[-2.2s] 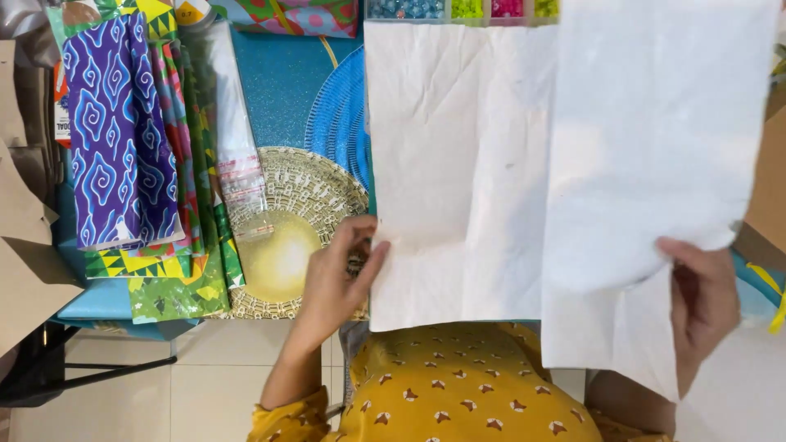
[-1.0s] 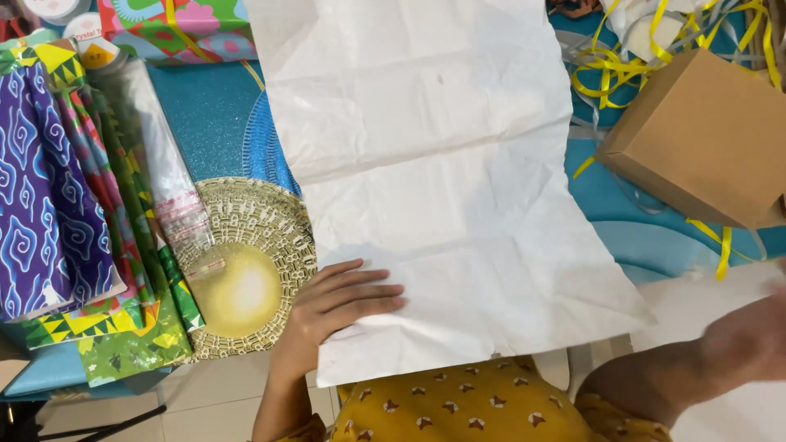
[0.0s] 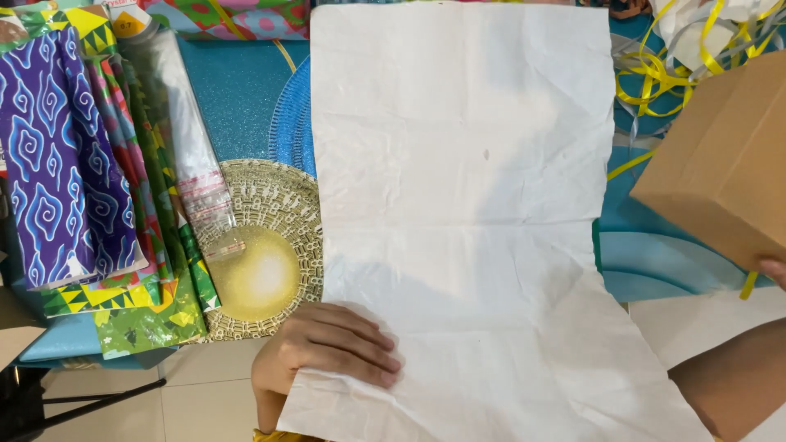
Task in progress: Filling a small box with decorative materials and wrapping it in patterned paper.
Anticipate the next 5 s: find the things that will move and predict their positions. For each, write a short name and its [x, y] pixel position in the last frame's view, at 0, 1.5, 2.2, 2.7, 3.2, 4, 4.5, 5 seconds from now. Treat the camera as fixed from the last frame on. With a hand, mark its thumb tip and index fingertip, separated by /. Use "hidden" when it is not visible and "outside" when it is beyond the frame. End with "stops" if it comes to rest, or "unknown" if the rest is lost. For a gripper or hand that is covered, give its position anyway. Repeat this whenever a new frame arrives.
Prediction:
orange-brown batik wrapping paper with white back: [467, 233] [465, 185] [455, 182] [456, 196] [455, 199] [462, 198] [466, 199] [454, 196]
left hand: [261, 425]/[389, 380] [342, 270]/[305, 291] [387, 267]/[371, 257] [493, 309]/[481, 241] [512, 323]/[489, 225] [529, 323]/[495, 216] [502, 322]/[462, 190] [500, 325]/[456, 187]
right hand: [753, 209]/[759, 179] [599, 240]/[614, 227] [614, 193]/[644, 159] [465, 181]/[469, 162] [461, 165]/[462, 163] [463, 174]/[472, 183] [494, 178]/[501, 169] [488, 286]/[484, 161]

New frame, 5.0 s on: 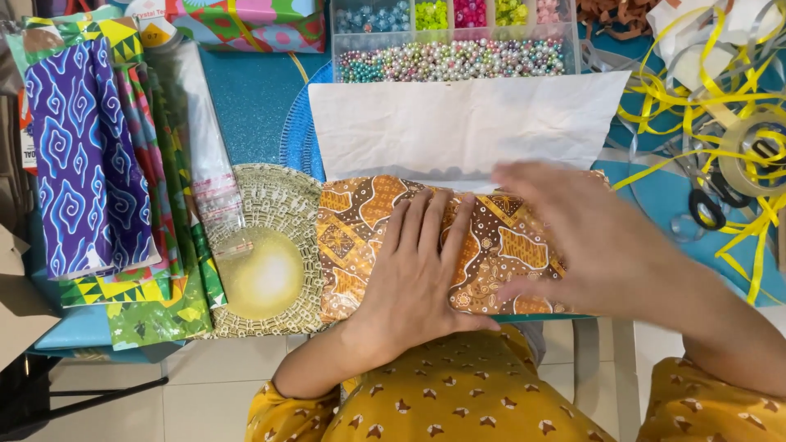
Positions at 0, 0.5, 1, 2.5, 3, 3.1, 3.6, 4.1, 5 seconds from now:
orange-brown batik wrapping paper with white back: [464, 206] [462, 207] [459, 206] [464, 207] [465, 225] [469, 237] [468, 250] [474, 258] [478, 247]
left hand: [506, 334]/[466, 198] [304, 211]/[365, 175] [296, 225]/[360, 185] [479, 329]/[460, 194] [474, 326]/[458, 195] [475, 326]/[458, 195] [466, 321]/[462, 220] [471, 309]/[453, 248] [463, 300]/[473, 264]
right hand: [496, 295]/[494, 173] [476, 329]/[444, 211] [474, 329]/[443, 210] [609, 268]/[589, 151] [485, 135]/[495, 125] [493, 165]/[496, 156] [495, 207]/[492, 202] [478, 226]/[462, 220] [472, 264]/[468, 244]

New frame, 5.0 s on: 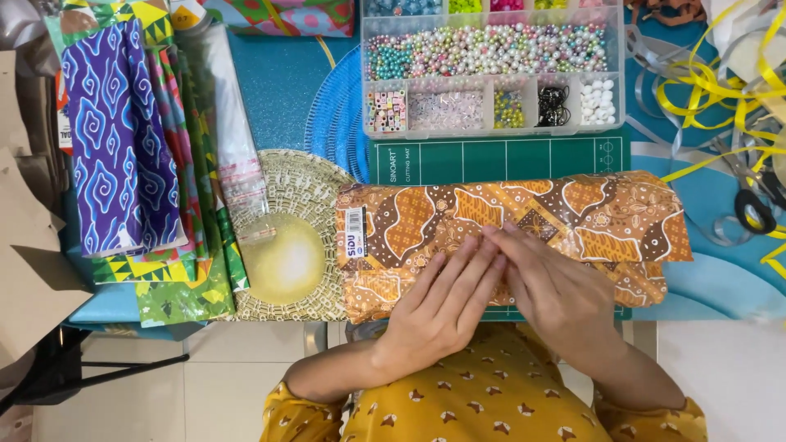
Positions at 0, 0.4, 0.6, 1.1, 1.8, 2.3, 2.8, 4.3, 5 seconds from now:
orange-brown batik wrapping paper with white back: [506, 239] [503, 243] [498, 239] [486, 233] [494, 237] [483, 239] [487, 240] [501, 241] [505, 239]
roll of clear tape: outside outside outside outside outside outside [671, 186] [528, 276] [505, 275]
tangled yellow ribbon: [725, 104] [725, 104] [725, 104] [725, 104] [725, 104] [725, 104] [725, 104] [764, 83] [774, 105]
left hand: [487, 293]/[499, 256] [507, 303]/[487, 242] [494, 299]/[486, 244] [511, 300]/[507, 245] [543, 297]/[520, 246] [530, 274]/[512, 250] [540, 308]/[498, 200] [548, 340]/[520, 205] [547, 346]/[508, 229]
right hand: [498, 257]/[495, 235] [499, 295]/[516, 232] [504, 307]/[520, 242] [505, 297]/[513, 248] outside outside [692, 244]/[678, 226] outside [503, 303]/[507, 288]

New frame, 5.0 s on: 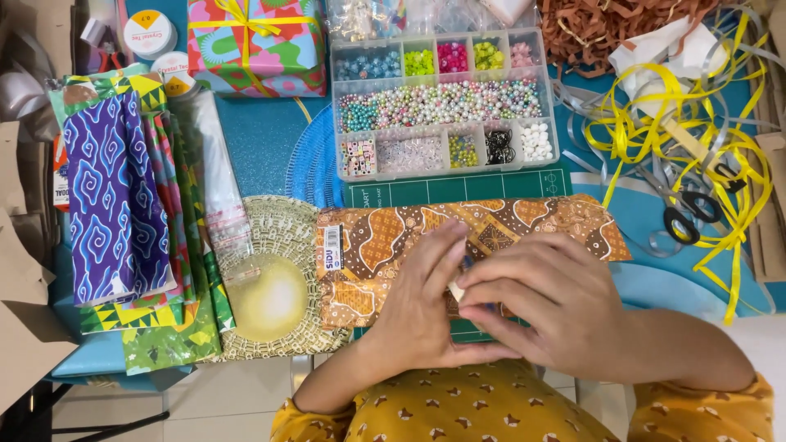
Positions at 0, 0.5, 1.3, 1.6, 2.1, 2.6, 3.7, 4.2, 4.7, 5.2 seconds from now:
orange-brown batik wrapping paper with white back: [467, 258] [463, 228] stops
roll of clear tape: [459, 285] [494, 357] [494, 378] [479, 365] [473, 361] [462, 375] [471, 357] [543, 325] [698, 182] [692, 170]
black-handled scissors: [684, 212] [684, 212] [684, 212] [682, 206] [757, 228] [568, 336] [683, 202] [677, 201] stops
left hand: [510, 350]/[462, 247] [520, 400]/[508, 306] [506, 384]/[531, 306] [489, 365]/[510, 287] [491, 353]/[504, 275] [500, 366]/[518, 284] [497, 376]/[479, 268] [518, 418]/[427, 283] [472, 351]/[458, 315] [470, 320]/[471, 280]
right hand: [464, 312]/[468, 299] [534, 338]/[537, 328] [589, 249]/[603, 216] [686, 222]/[694, 188] [723, 236]/[755, 186] [557, 365]/[538, 328] [679, 216]/[702, 193] [550, 395]/[548, 358] [655, 180]/[692, 147] [471, 187]/[461, 165]

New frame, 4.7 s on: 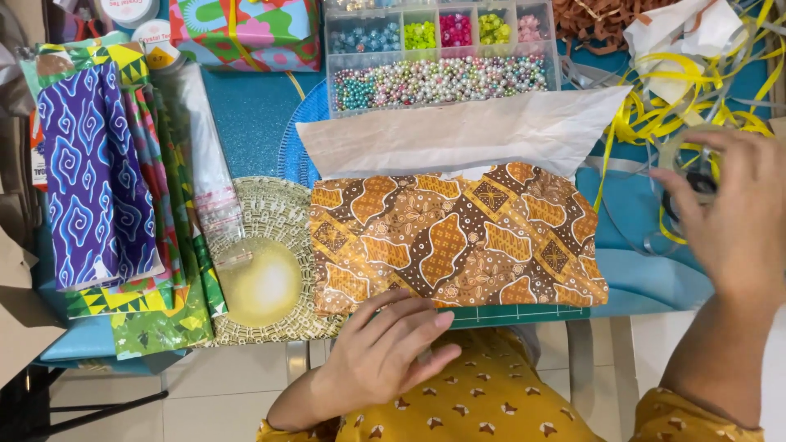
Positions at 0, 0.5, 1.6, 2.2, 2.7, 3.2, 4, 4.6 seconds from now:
orange-brown batik wrapping paper with white back: [454, 215] [453, 219] [450, 214] [449, 218] [453, 244] [460, 249] stops
left hand: [462, 347]/[447, 313] [460, 315]/[461, 276] [468, 309]/[432, 196] [468, 312]/[428, 190] [466, 311]/[423, 218] [464, 309]/[423, 253] [463, 311]/[437, 250] [460, 305]/[452, 268]
right hand: [655, 169]/[695, 134] [463, 177]/[454, 153] [454, 185]/[450, 178] [454, 122]/[454, 91] [475, 208]/[480, 210] [479, 244]/[469, 234] [473, 279]/[474, 269] [448, 291]/[441, 271]

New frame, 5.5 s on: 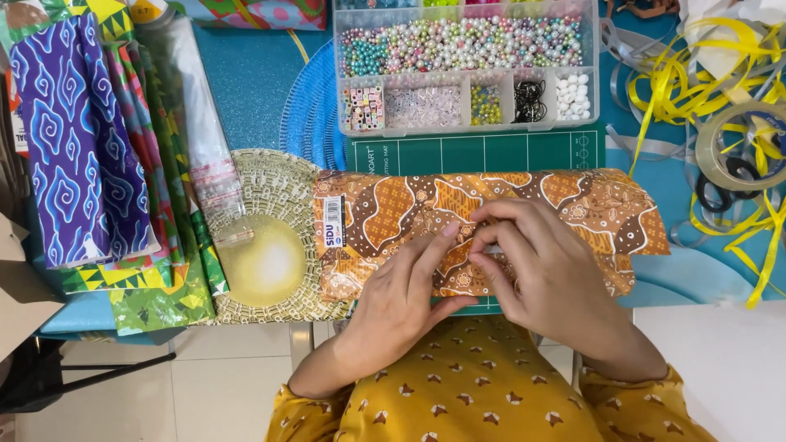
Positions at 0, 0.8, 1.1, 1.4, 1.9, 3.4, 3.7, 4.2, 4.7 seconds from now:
orange-brown batik wrapping paper with white back: [481, 233] [480, 234] [480, 234] [481, 234] [476, 239] [447, 238] [452, 235] stops
left hand: [480, 299]/[449, 230] [479, 298]/[448, 229] [481, 299]/[446, 231] [480, 298]/[444, 232] [279, 248]/[237, 201] [309, 225]/[274, 218] [545, 337]/[546, 242] [546, 315]/[555, 226] [547, 310]/[552, 235]
right hand: [475, 253]/[479, 247] [459, 248]/[477, 234] [462, 247]/[475, 230] [466, 235]/[483, 186] [663, 221]/[699, 178] [564, 227]/[584, 239] [565, 221]/[584, 242] [562, 214]/[590, 219] [563, 183]/[567, 175]

